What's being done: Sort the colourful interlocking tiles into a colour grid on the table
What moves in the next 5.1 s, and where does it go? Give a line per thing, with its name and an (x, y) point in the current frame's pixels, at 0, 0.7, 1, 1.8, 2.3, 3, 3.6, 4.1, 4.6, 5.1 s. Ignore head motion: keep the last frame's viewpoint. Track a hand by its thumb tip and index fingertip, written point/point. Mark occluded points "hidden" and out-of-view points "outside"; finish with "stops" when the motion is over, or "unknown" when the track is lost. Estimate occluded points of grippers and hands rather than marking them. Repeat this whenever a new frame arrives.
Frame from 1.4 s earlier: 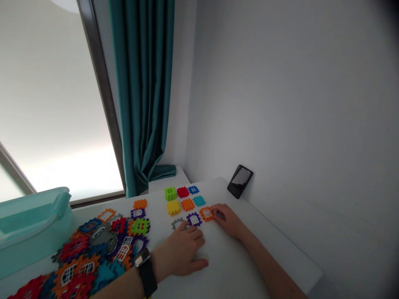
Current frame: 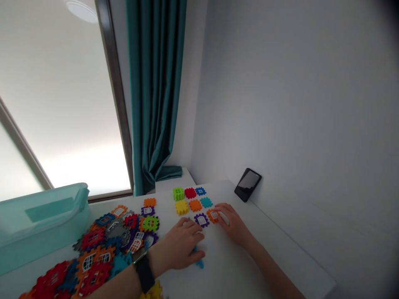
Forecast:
orange tile with white window: (87, 262) (87, 262) (87, 262) (87, 262) (89, 260) (103, 248) (118, 261) (126, 254) stops
left hand: (206, 258)/(205, 245) (153, 248)/(157, 239) (109, 264)/(118, 253) (76, 295)/(91, 263) (74, 270)/(81, 266) (94, 244)/(99, 238) (107, 253)/(112, 246) (115, 269)/(118, 247) (117, 270)/(117, 250) (116, 267)/(117, 247)
right hand: (218, 216)/(212, 213) (176, 229)/(169, 230) (147, 245)/(140, 248) (107, 275)/(93, 282) (119, 269)/(106, 273) (133, 252)/(123, 240) (133, 262)/(126, 246) (136, 259)/(129, 240) (134, 263)/(121, 244) (131, 263)/(122, 254)

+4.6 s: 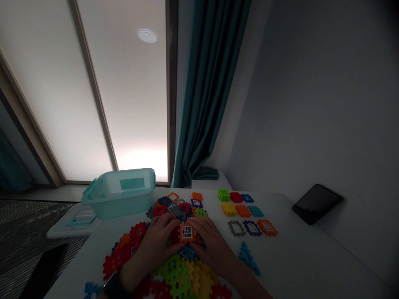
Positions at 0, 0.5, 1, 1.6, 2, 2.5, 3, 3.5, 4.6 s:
orange tile with white window: (187, 232) (188, 233) (184, 233) (181, 237) (186, 230) (185, 230) (187, 239) (186, 239) (185, 229)
left hand: (181, 243)/(181, 227) (180, 240)/(181, 225) (174, 231)/(179, 227) (175, 230)/(180, 227) (175, 234)/(180, 222) (176, 239)/(179, 223) (181, 233)/(180, 242) (180, 230)/(175, 242) (176, 243)/(177, 227)
right hand: (195, 243)/(186, 222) (192, 241)/(187, 231) (195, 238)/(188, 238) (193, 244)/(187, 241) (197, 237)/(193, 237) (196, 236)/(191, 234) (192, 229)/(191, 236) (191, 229)/(188, 233) (197, 236)/(190, 239)

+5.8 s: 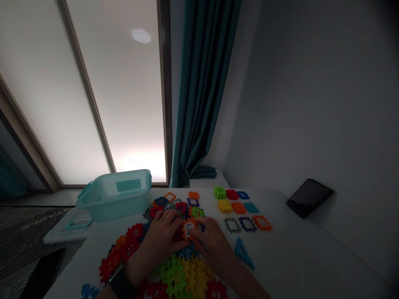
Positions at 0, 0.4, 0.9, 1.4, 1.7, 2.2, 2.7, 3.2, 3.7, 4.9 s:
orange tile with white window: (190, 228) (207, 234) (230, 230) (263, 222) stops
left hand: (186, 244)/(182, 228) (205, 252)/(198, 232) (220, 246)/(219, 227) (227, 243)/(225, 239) (228, 244)/(225, 242) (227, 245)/(226, 243) stops
right hand: (196, 237)/(190, 236) (213, 245)/(207, 241) (234, 240)/(228, 232) (265, 230)/(259, 222) (268, 227)/(261, 221) (267, 228)/(259, 221) (268, 227)/(259, 219) (268, 229)/(259, 220) stops

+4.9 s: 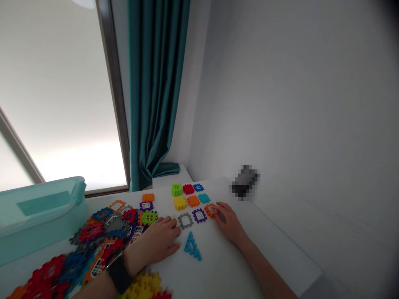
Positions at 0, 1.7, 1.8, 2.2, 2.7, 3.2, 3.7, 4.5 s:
red square tile: hidden hidden hidden hidden outside outside (102, 259) (119, 248)
left hand: (178, 247)/(177, 241) outside outside outside outside/(47, 295) outside (86, 255)/(83, 258) (111, 253)/(108, 254)
right hand: (217, 215)/(211, 210) outside outside outside outside (93, 290)/(82, 286) (125, 255)/(120, 251) (129, 247)/(127, 248)

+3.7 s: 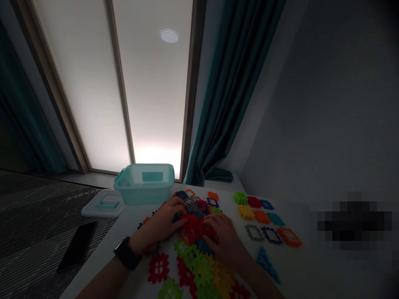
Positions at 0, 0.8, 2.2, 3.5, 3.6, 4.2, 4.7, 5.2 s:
red square tile: (194, 228) (203, 227) (202, 225) (204, 224) (204, 224) (203, 223) (205, 223) (207, 230)
left hand: (187, 220)/(185, 221) (199, 227)/(197, 227) (194, 219)/(193, 225) (196, 231)/(197, 216) (197, 232)/(197, 216) (197, 230)/(198, 215) (195, 228)/(200, 219) (198, 223)/(196, 233)
right hand: (207, 234)/(203, 229) (210, 230)/(208, 229) (210, 236)/(204, 218) (215, 232)/(210, 221) (215, 232)/(210, 222) (215, 231)/(208, 224) (216, 230)/(212, 230) (216, 222)/(212, 222)

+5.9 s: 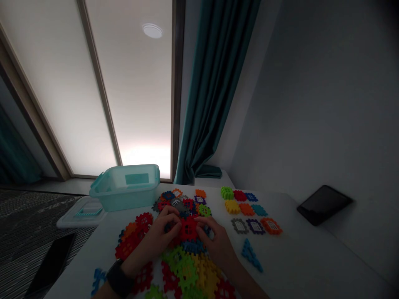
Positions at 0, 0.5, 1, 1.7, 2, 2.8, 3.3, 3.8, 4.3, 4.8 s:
red square tile: (188, 229) (191, 228) (186, 220) (190, 224) (193, 223) (219, 218) (248, 206) (241, 193) stops
left hand: (180, 223)/(178, 233) (187, 237)/(187, 234) (182, 231)/(180, 214) (184, 236)/(184, 218) (188, 234)/(188, 217) (214, 229)/(213, 215) (226, 222)/(226, 216) (222, 220)/(223, 215) stops
right hand: (197, 226)/(193, 222) (200, 231)/(194, 233) (199, 233)/(192, 231) (199, 233)/(192, 229) (202, 230)/(196, 225) (226, 226)/(219, 220) (253, 210)/(247, 206) (247, 197)/(242, 194) stops

